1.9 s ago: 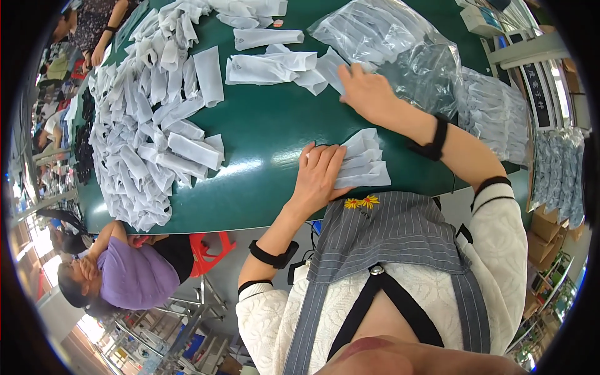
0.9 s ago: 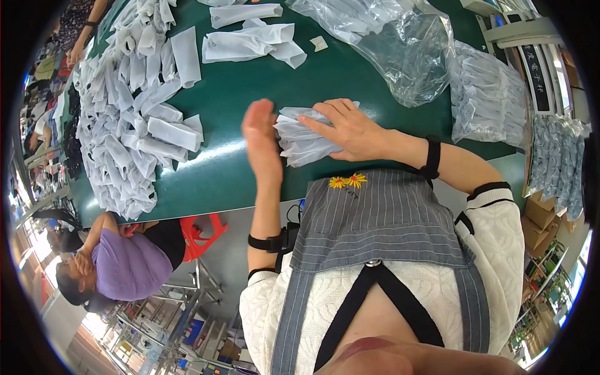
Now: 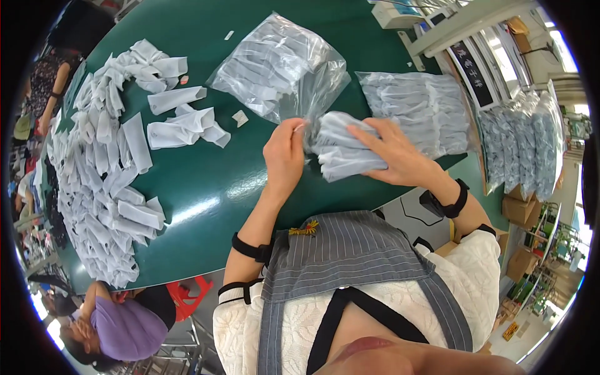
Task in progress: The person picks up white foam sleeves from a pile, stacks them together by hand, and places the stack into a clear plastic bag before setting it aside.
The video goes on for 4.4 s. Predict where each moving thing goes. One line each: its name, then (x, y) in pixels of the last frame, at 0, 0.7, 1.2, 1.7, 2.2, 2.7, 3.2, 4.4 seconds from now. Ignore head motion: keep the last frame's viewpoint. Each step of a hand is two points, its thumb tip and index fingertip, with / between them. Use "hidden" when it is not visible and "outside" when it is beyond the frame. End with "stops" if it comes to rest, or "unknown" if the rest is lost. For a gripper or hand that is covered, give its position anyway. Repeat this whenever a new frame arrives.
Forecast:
clear plastic bag: (279, 73) (278, 77) (268, 80) (278, 83) (269, 96) (277, 101) (268, 106) (279, 62)
stack of white foam sleeves: (349, 147) (291, 75) (281, 66) (287, 78) hidden hidden hidden hidden
left hand: (305, 133)/(301, 117) (344, 145)/(359, 129) (328, 163)/(332, 152) (313, 115)/(325, 120) (292, 129)/(307, 145) (228, 68)/(227, 76) (239, 56)/(231, 54) (182, 108)/(180, 100)
right hand: (371, 166)/(354, 121) (282, 106)/(281, 69) (264, 102)/(257, 68) (296, 83)/(297, 67) (281, 98)/(282, 86) (278, 120)/(275, 121) (260, 113)/(261, 117) (327, 111)/(319, 105)

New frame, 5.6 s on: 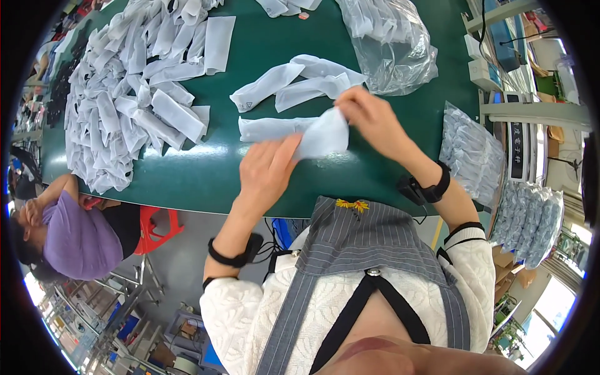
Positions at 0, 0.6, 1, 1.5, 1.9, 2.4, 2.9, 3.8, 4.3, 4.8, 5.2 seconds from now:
clear plastic bag: (389, 42) (389, 42) (389, 42) (389, 42) (389, 42) (389, 42) (389, 42) (389, 26) (378, 41) (381, 43) (384, 55)
stack of white foam sleeves: (314, 138) (308, 137) (305, 147) (309, 145) (309, 137) (323, 148) (336, 131) (393, 104) (392, 84) (390, 65) hidden
white foam sleeve: (311, 91) (306, 86) (301, 131) hidden hidden hidden hidden hidden hidden hidden hidden
white foam sleeve: (266, 85) (266, 85) (266, 85) (258, 94) (321, 116) hidden hidden hidden hidden hidden hidden
white foam sleeve: (328, 68) (328, 68) (328, 68) (328, 68) (323, 68) (326, 118) hidden hidden hidden hidden hidden
left hand: (296, 159)/(305, 136) (302, 155)/(304, 140) (301, 159)/(306, 137) (308, 163)/(301, 136) (311, 162)/(307, 131) (323, 168)/(320, 129) (345, 187)/(325, 148) (376, 72)/(385, 61) (386, 96)/(403, 89) (373, 102)/(395, 96) outside
right hand: (338, 124)/(334, 112) (330, 102)/(322, 90) (327, 130)/(319, 124) (279, 93)/(265, 85) (333, 105)/(319, 89) (344, 131)/(332, 122) (343, 158)/(357, 119) (391, 117)/(404, 74) (385, 81)/(400, 61) (382, 58)/(400, 46) (426, 130)/(427, 113)

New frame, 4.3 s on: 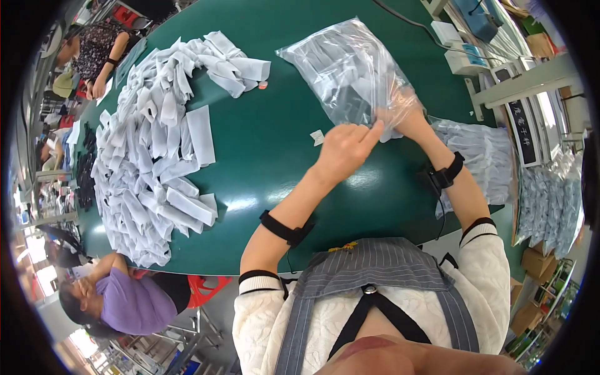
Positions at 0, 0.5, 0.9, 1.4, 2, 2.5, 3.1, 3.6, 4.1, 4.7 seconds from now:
clear plastic bag: (347, 75) (351, 75) (356, 88) (360, 86) stops
stack of white foam sleeves: (380, 108) (371, 90) hidden hidden hidden hidden hidden hidden hidden hidden
stack of white foam sleeves: hidden hidden hidden hidden (289, 183) (314, 197) (328, 187) (325, 189) (318, 203) (341, 200)
white foam sleeve: hidden hidden hidden hidden (298, 160) (298, 160) (310, 153) (309, 181) hidden hidden
white foam sleeve: hidden hidden hidden hidden (258, 172) (258, 172) (258, 172) (258, 172) (271, 176) hidden
white foam sleeve: hidden hidden (258, 81) (284, 95) (310, 129) (310, 129) (310, 129) (310, 129) (310, 129) (304, 148)
left hand: (367, 134)/(379, 122) (356, 145)/(373, 133) (237, 56)/(235, 50) (259, 89)/(250, 89) (277, 202)/(267, 191) (321, 198)/(318, 193) (325, 206)/(312, 188) (321, 197)/(319, 190) (315, 211)/(303, 197) (340, 215)/(327, 193)
right hand: (372, 108)/(380, 80) (361, 85)/(374, 67) (418, 151)/(414, 134) (312, 149)/(302, 129) (315, 178)/(314, 154) (322, 200)/(309, 182) (335, 148)/(334, 135) (344, 174)/(341, 168) (310, 163)/(305, 158) (342, 148)/(335, 141)

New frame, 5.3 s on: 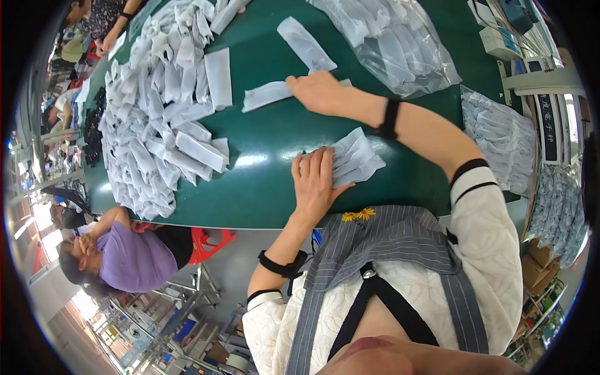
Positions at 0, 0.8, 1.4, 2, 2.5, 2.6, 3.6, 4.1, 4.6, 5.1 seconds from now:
clear plastic bag: (394, 45) (394, 45) (394, 45) (382, 26) (386, 37) (390, 41) (393, 49) stops
stack of white foam sleeves: (347, 159) (332, 149) (351, 150) (399, 75) (401, 57) (411, 62) hidden hidden hidden hidden
white foam sleeve: (307, 45) (307, 45) (307, 45) (307, 45) (307, 45) (307, 45) (319, 119) (300, 115) (305, 113) (312, 138)
stack of white foam sleeves: hidden hidden hidden hidden hidden hidden (217, 80) (308, 160) (325, 151) (327, 149)
left hand: (350, 182)/(331, 148) (347, 178)/(318, 153) (356, 184)/(349, 150) (392, 68)/(397, 60) (406, 99)/(410, 86) (368, 75)/(360, 56) (218, 96)/(212, 88) (349, 148)/(343, 132) (321, 158)/(317, 145) (319, 154)/(317, 144)
right hand: (302, 95)/(298, 87) (359, 182)/(357, 156) (360, 180)/(349, 138) (390, 74)/(385, 59) (378, 69)/(385, 42) (394, 76)/(397, 51) (329, 83)/(334, 88) (342, 119)/(341, 114) (345, 149)/(342, 142) (326, 137)/(323, 129)

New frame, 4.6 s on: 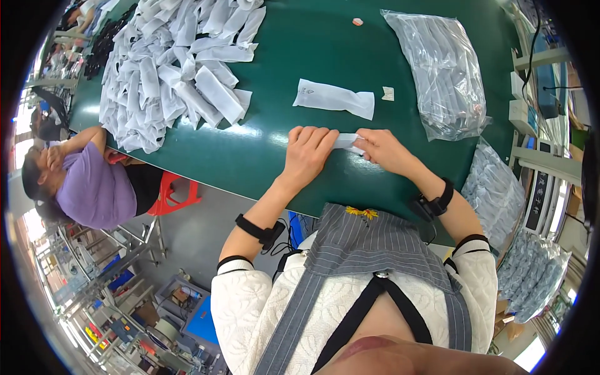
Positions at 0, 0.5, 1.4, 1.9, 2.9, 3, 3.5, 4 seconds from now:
white foam sleeve: (335, 98) (331, 124) hidden hidden hidden hidden hidden hidden
stack of white foam sleeves: (337, 142) (341, 141) (232, 102) (336, 151) (336, 163) (339, 157) (344, 160) (342, 162)
white foam sleeve: hidden hidden hidden (316, 118) (333, 135) (335, 136) hidden hidden
white foam sleeve: hidden hidden hidden (329, 107) (329, 107) (329, 107) (319, 107) (331, 137)
left hand: (330, 147)/(334, 133) (331, 142)/(335, 132) (237, 106)/(233, 102) (321, 158)/(318, 136) (324, 167)/(331, 149) (324, 167)/(333, 149) (333, 170)/(337, 149) (333, 177)/(334, 148)
right hand: (357, 148)/(356, 139) (347, 129)/(344, 121) (241, 90)/(233, 74) (344, 87)/(336, 71) (366, 155)/(370, 149) (367, 160)/(370, 152) (348, 123)/(347, 111) (364, 141)/(363, 147)

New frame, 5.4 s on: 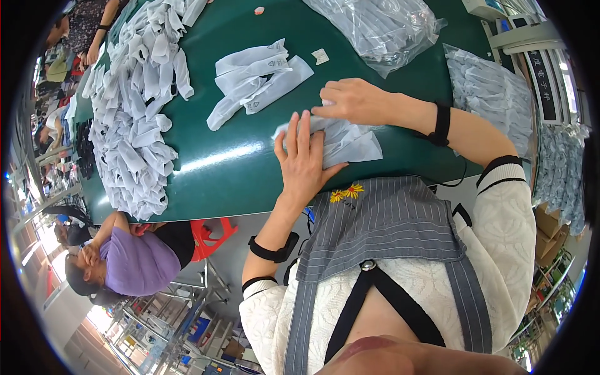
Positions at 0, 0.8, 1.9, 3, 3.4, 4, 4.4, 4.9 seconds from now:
clear plastic bag: (380, 30) (380, 30) (352, 3) (372, 15) stops
stack of white foam sleeves: (339, 141) (333, 117) (428, 63) hidden hidden hidden hidden hidden
white foam sleeve: (279, 85) (279, 85) (279, 85) (284, 89) (283, 120) (289, 131) (299, 125) (334, 130)
white foam sleeve: (232, 105) (232, 105) (232, 105) (232, 105) (232, 105) (257, 122) (291, 115) (332, 117)
white foam sleeve: (248, 74) (248, 74) (248, 74) (248, 74) (248, 74) (248, 74) (251, 88) (278, 85)
left hand: (340, 162)/(319, 130) (357, 174)/(330, 143) (412, 33)/(415, 18) (298, 117)/(297, 99) (291, 129)/(284, 110) (280, 150)/(273, 144) (298, 142)/(290, 134) (330, 144)/(323, 124)
right hand: (336, 104)/(318, 104) (348, 149)/(357, 94) (429, 98)/(441, 58) (372, 114)/(364, 102) (310, 113)/(305, 102) (264, 109)/(272, 103) (240, 83)/(236, 72) (314, 73)/(315, 70)

